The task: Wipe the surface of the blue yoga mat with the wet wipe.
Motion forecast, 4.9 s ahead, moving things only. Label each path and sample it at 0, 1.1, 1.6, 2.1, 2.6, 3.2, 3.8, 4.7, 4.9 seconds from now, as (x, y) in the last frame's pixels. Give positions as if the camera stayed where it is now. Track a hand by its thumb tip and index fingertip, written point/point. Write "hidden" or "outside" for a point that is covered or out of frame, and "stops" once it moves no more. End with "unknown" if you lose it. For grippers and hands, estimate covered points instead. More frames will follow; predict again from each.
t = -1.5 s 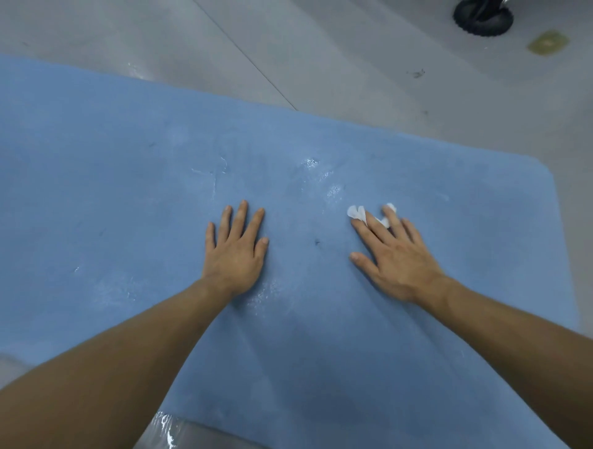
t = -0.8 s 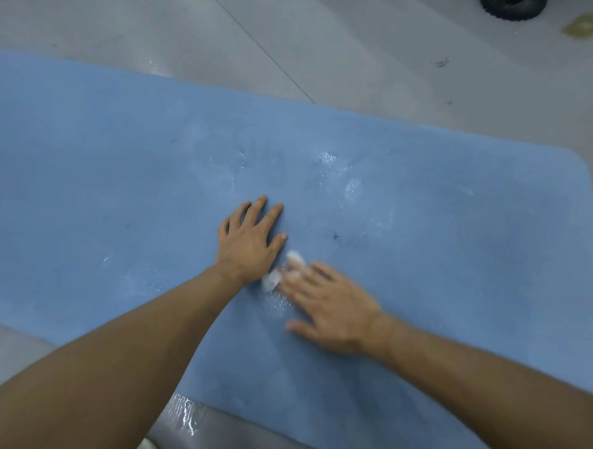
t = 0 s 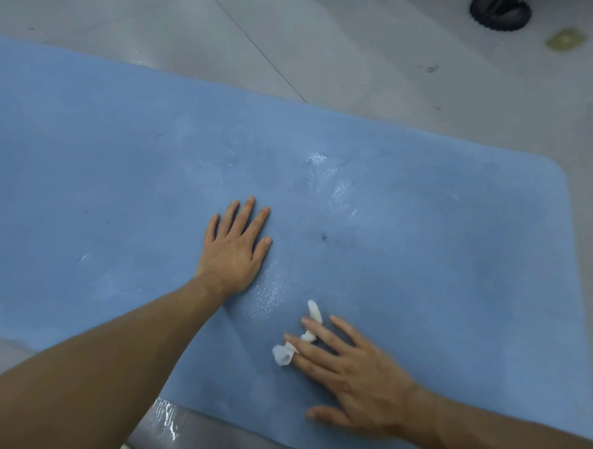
white wet wipe: (300, 338) (374, 323) (469, 262) (460, 298) (463, 293) (393, 364) (458, 389) (511, 383) (545, 311)
left hand: (265, 236)/(262, 207) (327, 263)/(322, 229) (332, 263)/(324, 228) (333, 262)/(325, 227) (332, 263)/(325, 228) (334, 268)/(334, 235) (339, 278)/(338, 243) stops
right hand: (310, 404)/(296, 346) (378, 382)/(368, 332) (441, 304)/(448, 261) (491, 355)/(457, 293) (455, 341)/(454, 292) (407, 430)/(396, 362) outside/(457, 388) (515, 448)/(507, 384) (539, 356)/(544, 311)

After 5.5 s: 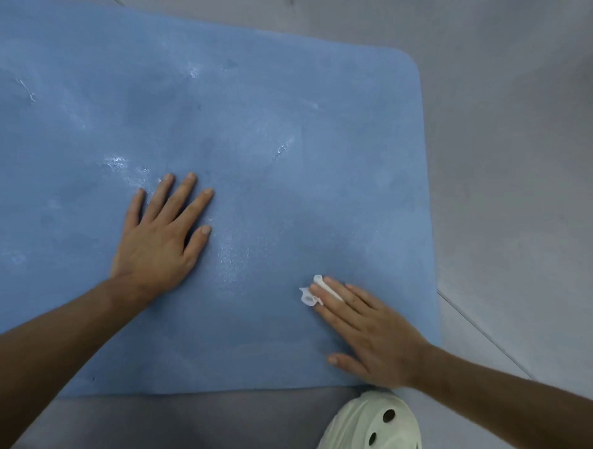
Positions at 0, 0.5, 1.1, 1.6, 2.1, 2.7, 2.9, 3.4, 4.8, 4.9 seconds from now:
white wet wipe: (316, 292) (404, 188) (332, 163) (245, 157) (347, 105) (270, 208) (361, 153) (297, 181) (278, 163) (272, 167)
left hand: (201, 225)/(202, 188) (202, 225)/(201, 187) (202, 224)/(202, 189) (202, 224)/(189, 184) (201, 223)/(188, 184) (202, 224)/(189, 184) (202, 224)/(189, 185) (203, 223)/(191, 186) (239, 183)/(245, 180) (241, 191)/(240, 181)
right hand: (325, 347)/(317, 292) (379, 230)/(400, 190) (329, 207)/(336, 165) (250, 206)/(246, 158) (333, 140)/(350, 106) (278, 259)/(275, 207) (348, 182)/(367, 148) (283, 234)/(297, 178) (323, 135)/(321, 131) (314, 134)/(313, 127)

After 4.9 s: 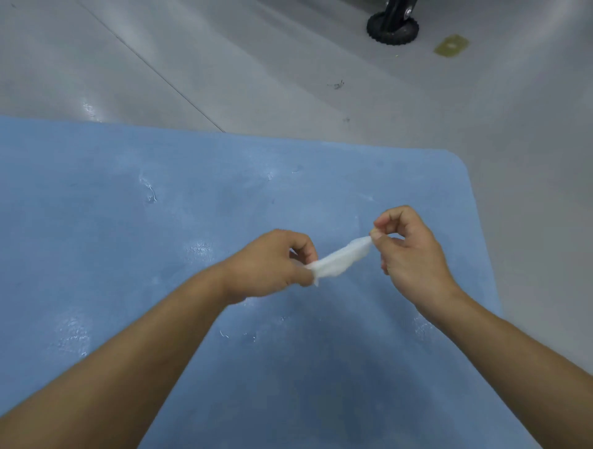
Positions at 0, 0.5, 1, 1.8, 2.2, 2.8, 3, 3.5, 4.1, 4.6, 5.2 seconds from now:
white wet wipe: (340, 259) (298, 254) (295, 229) (290, 190) (282, 168) (304, 169) (258, 140) (345, 173) (371, 162) (296, 141) (326, 162)
left hand: (312, 280)/(313, 272) (318, 286)/(322, 249) (298, 251)/(297, 216) (286, 206)/(285, 180) (286, 190)/(276, 168) (301, 192)/(305, 169) (267, 162)/(257, 143) (337, 198)/(349, 172) (367, 184)/(372, 156) (301, 155)/(295, 137) (325, 179)/(327, 161)
right hand: (377, 229)/(376, 225) (393, 256)/(399, 233) (394, 258)/(399, 232) stops

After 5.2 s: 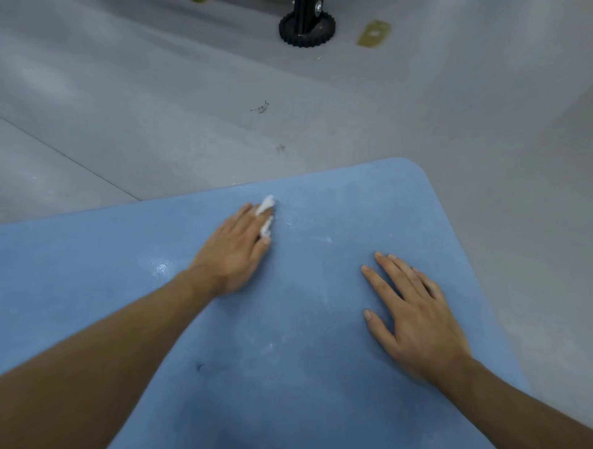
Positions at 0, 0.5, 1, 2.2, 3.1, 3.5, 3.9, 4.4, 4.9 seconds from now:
white wet wipe: (266, 213) (269, 233) (194, 225) (116, 259) (160, 277) (209, 308) (225, 321) (147, 330) (194, 342)
left hand: (269, 237)/(268, 207) (280, 271)/(276, 229) (202, 245)/(193, 219) (132, 273)/(117, 256) (174, 301)/(164, 264) (239, 355)/(217, 301) (244, 369)/(233, 313) (186, 361)/(159, 318) (224, 381)/(201, 333)
right hand: (371, 310)/(371, 268) (371, 310)/(371, 269) (371, 311)/(371, 269) (371, 310)/(370, 268) (372, 312)/(371, 269) (372, 311)/(371, 269) (370, 315)/(371, 272) (352, 367)/(366, 308) (353, 363)/(367, 308)

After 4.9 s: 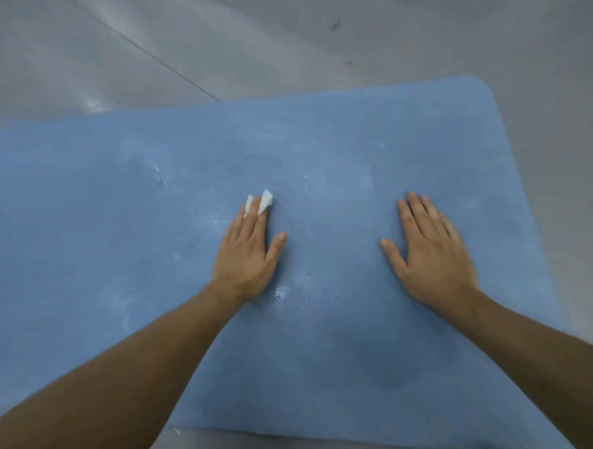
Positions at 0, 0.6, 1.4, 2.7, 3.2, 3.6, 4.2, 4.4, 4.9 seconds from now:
white wet wipe: (260, 202) (308, 238) (244, 234) (292, 305) (159, 298) (298, 319) (202, 347) (296, 364) (121, 379)
left hand: (281, 234)/(265, 199) (327, 288)/(315, 238) (271, 273)/(255, 231) (330, 356)/(310, 304) (192, 329)/(167, 292) (332, 369)/(308, 317) (254, 388)/(218, 343) (334, 425)/(309, 377) (191, 379)/(141, 369)

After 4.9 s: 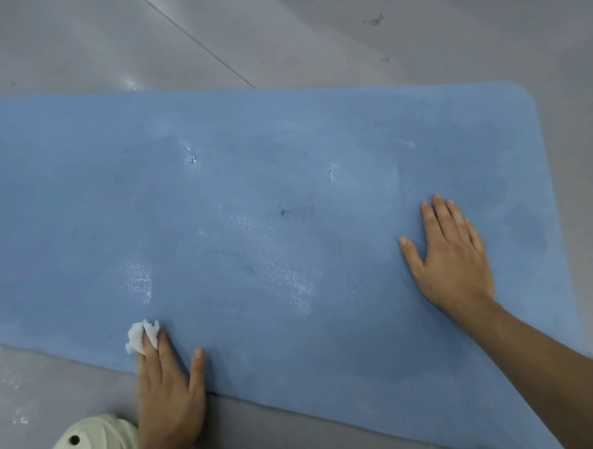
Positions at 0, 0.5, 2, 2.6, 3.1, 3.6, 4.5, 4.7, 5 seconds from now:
white wet wipe: (143, 336) (279, 308) (272, 213) (393, 257) (386, 240) (469, 198) (511, 228) (433, 270) (446, 260)
left hand: (206, 345)/(160, 331) (312, 369)/(295, 314) (289, 256)/(280, 217) (405, 319)/(409, 290) (323, 270)/(312, 233) stops
right hand: (409, 238)/(433, 204) (409, 238)/(433, 204) (414, 237)/(431, 203) (434, 269)/(436, 233) (366, 283)/(378, 239) (429, 224)/(463, 196) (469, 256)/(502, 225) (407, 320)/(426, 270) (430, 304)/(443, 258)

